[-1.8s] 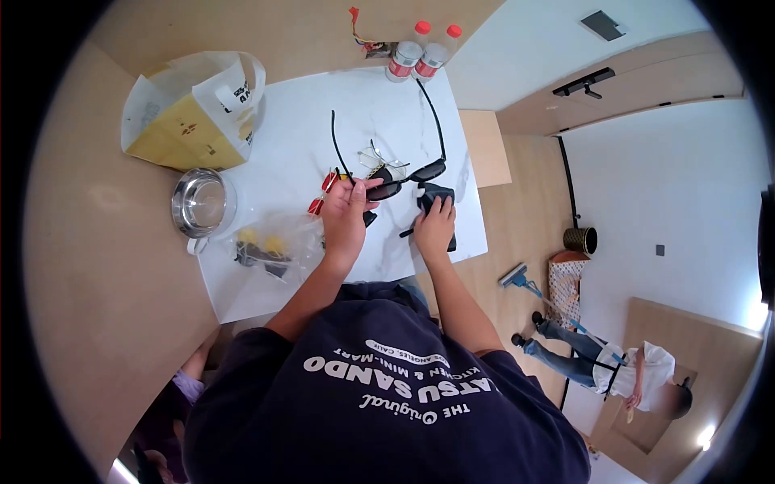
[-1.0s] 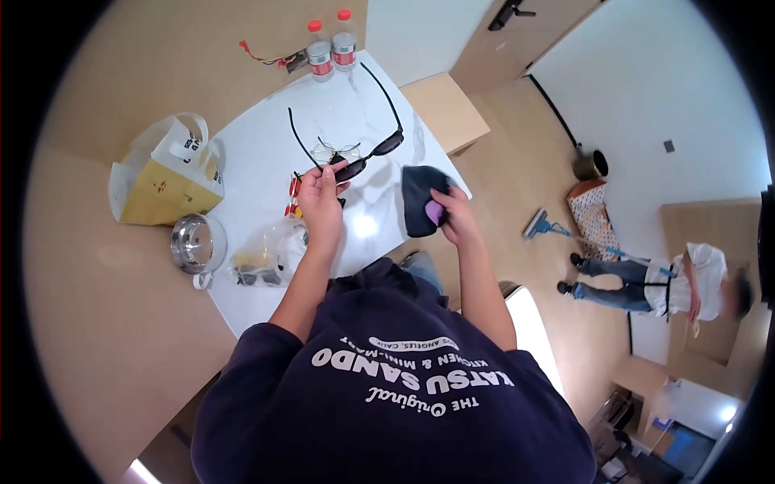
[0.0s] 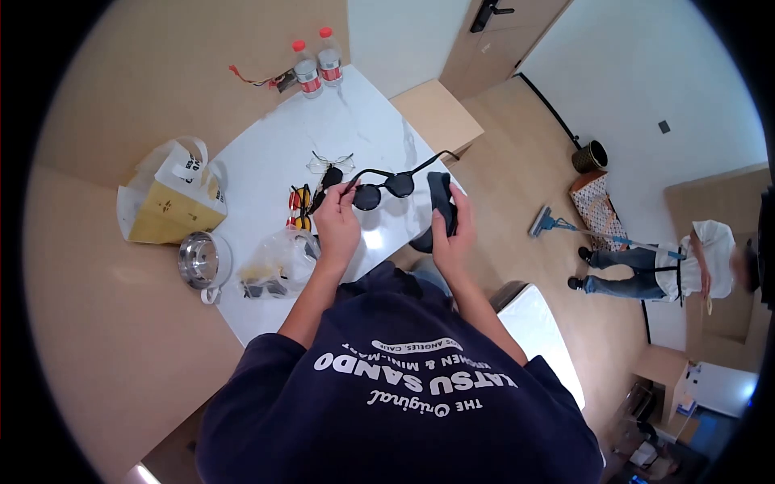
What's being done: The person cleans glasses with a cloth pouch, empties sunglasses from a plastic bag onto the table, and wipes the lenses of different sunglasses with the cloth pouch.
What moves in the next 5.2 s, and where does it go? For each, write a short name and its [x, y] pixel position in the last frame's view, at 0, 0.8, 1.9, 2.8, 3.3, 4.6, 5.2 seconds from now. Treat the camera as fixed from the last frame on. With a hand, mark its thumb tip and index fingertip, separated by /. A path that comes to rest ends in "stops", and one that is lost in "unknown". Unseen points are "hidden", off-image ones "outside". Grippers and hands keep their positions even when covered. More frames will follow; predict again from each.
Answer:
black round-lens sunglasses: [383, 186] [419, 215] [404, 204] [419, 209] [408, 215] [401, 218] [391, 216]
dark gray cloth pouch: [441, 203] [445, 214] [435, 208] [442, 213] [430, 208] [405, 226] [401, 228]
left hand: [347, 190]/[353, 185] [385, 202]/[390, 200] [369, 187]/[376, 188] [387, 190]/[393, 190] [387, 199]/[393, 201] [388, 204]/[386, 201] [384, 207]/[387, 205]
right hand: [435, 215]/[446, 185] [443, 239]/[448, 213] [435, 234]/[436, 209] [439, 239]/[443, 220] [425, 236]/[426, 216] [406, 243]/[403, 222] [411, 244]/[403, 226]

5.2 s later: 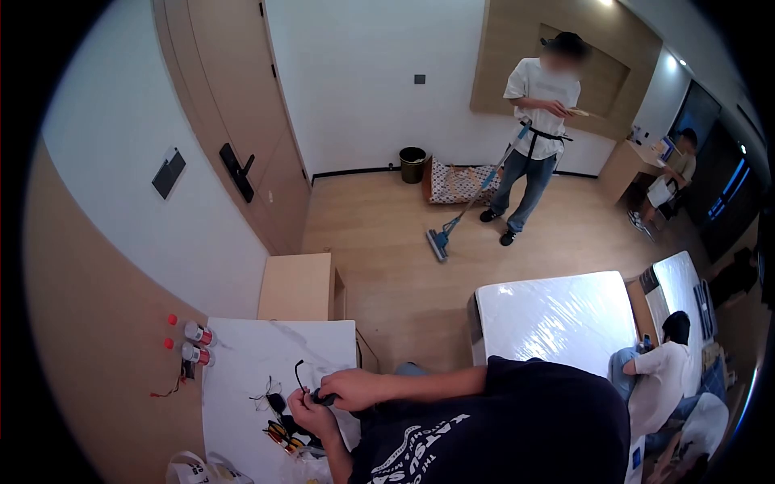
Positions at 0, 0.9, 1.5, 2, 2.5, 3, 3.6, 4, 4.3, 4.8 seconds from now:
black round-lens sunglasses: [315, 396] [317, 359] [316, 365] [314, 367] [318, 350] [313, 355] [309, 369] [270, 378] [300, 393] [306, 398]
dark gray cloth pouch: [325, 398] [326, 339] [321, 349] [320, 346] [317, 361] [314, 367] [322, 335] [312, 336] [325, 370] [316, 370]
left hand: [306, 396]/[305, 393] [307, 384]/[316, 372] [307, 387]/[318, 376] [308, 391]/[317, 384] [310, 385]/[319, 376] [307, 389]/[315, 378] [300, 396]/[308, 388] [276, 407]/[280, 397] [284, 408]/[289, 407] [293, 420]/[297, 412]
right hand: [339, 400]/[325, 396] [344, 365]/[320, 358] [338, 365]/[315, 362] [339, 367]/[314, 364] [335, 377]/[311, 374] [330, 382]/[306, 378] [327, 353]/[305, 341] [318, 351]/[300, 339] [304, 340]/[303, 354] [299, 359]/[303, 373]

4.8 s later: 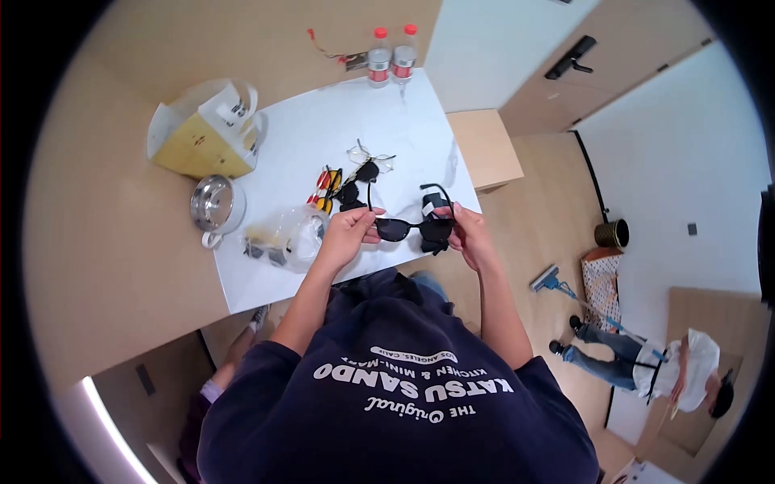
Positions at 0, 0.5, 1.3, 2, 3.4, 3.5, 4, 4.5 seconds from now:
black round-lens sunglasses: [414, 227] [393, 240] [338, 238] [321, 233] [311, 240] stops
black square-frame sunglasses: [348, 213] [348, 213] [348, 213] [348, 213] [371, 234] [371, 242] [371, 255] [375, 236]
left hand: [373, 213]/[383, 214] [356, 249]/[360, 245] [310, 274]/[303, 270] [327, 256]/[326, 254] [360, 240]/[355, 238] [358, 243]/[355, 240] [338, 239]/[340, 235] [331, 217]/[335, 215]
right hand: [456, 205]/[437, 211] [407, 222]/[407, 219] [363, 219]/[356, 214] [348, 228]/[343, 216] [388, 218]/[383, 211] [381, 229]/[376, 223] [385, 253]/[385, 244] [397, 214]/[399, 209]

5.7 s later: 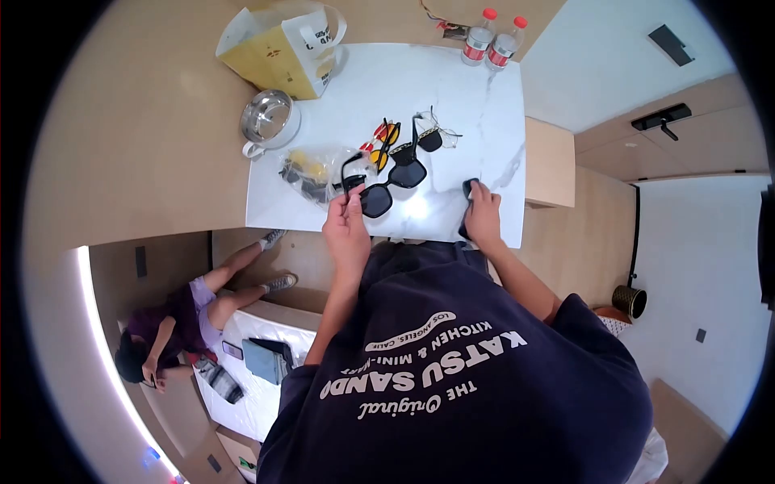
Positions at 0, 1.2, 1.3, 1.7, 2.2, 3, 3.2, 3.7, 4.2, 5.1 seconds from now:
dark gray cloth pouch: [469, 203] [452, 201] [440, 200] [437, 216] [442, 198] [425, 219] [432, 212] [426, 218] [438, 214] [422, 225]
black square-frame sunglasses: [391, 185] [426, 215] [424, 216] [413, 230] [428, 216] [408, 231] [412, 228] [410, 230] [404, 222] [443, 203]
left hand: [355, 197]/[359, 189] [402, 235]/[401, 228] [404, 235]/[401, 226] [398, 237]/[396, 230] [412, 220]/[411, 213] [385, 232]/[385, 229] [387, 231]/[388, 228] [389, 229]/[388, 227] [377, 232]/[378, 227] [401, 223]/[400, 224]
right hand: [471, 205]/[477, 183] [467, 216]/[457, 195] [463, 222]/[451, 203] [459, 235]/[444, 221] [464, 216]/[452, 196] [449, 233]/[435, 221] [452, 225]/[439, 211] [447, 230]/[431, 217] [454, 226]/[438, 214] [454, 241]/[434, 231]

